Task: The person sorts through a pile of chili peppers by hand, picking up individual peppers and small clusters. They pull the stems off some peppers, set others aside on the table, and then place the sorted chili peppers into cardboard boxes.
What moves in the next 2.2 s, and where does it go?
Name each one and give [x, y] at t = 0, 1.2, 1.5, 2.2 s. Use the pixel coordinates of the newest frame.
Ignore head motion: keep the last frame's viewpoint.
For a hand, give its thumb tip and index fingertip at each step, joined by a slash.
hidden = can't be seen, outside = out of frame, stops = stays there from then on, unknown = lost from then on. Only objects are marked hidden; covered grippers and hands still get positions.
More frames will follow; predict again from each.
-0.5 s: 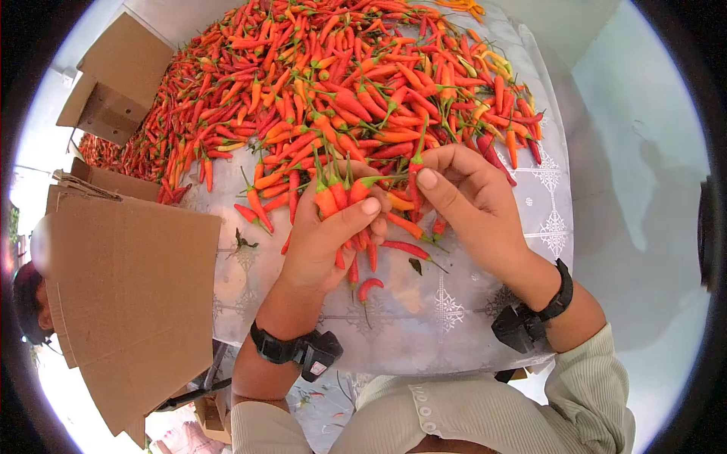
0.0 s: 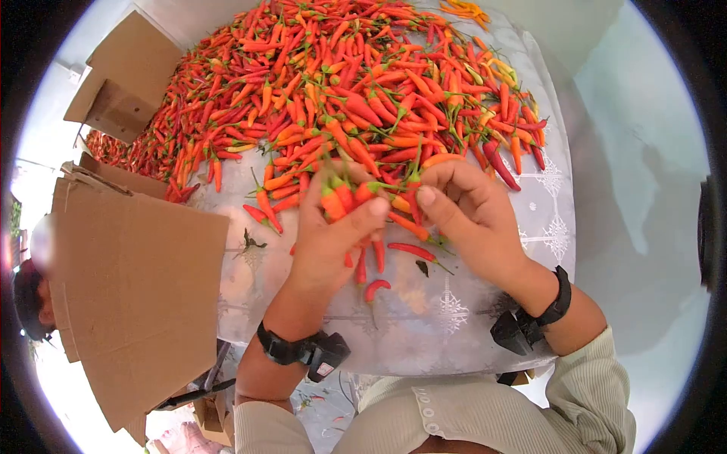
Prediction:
bunch of red and orange chili peppers: [348, 211] [353, 226] [357, 227] [348, 225]
long red chili pepper: [415, 200] [373, 231] [362, 210] [357, 208]
small red chili pepper: hidden [414, 207] [431, 189] [440, 171]
left hand: [379, 205]/[362, 174] [366, 195]/[386, 187] [340, 177]/[388, 166] [361, 202]/[377, 175]
right hand: [419, 198]/[415, 192] [405, 220]/[403, 185] [431, 182]/[419, 171] [435, 169]/[432, 179]

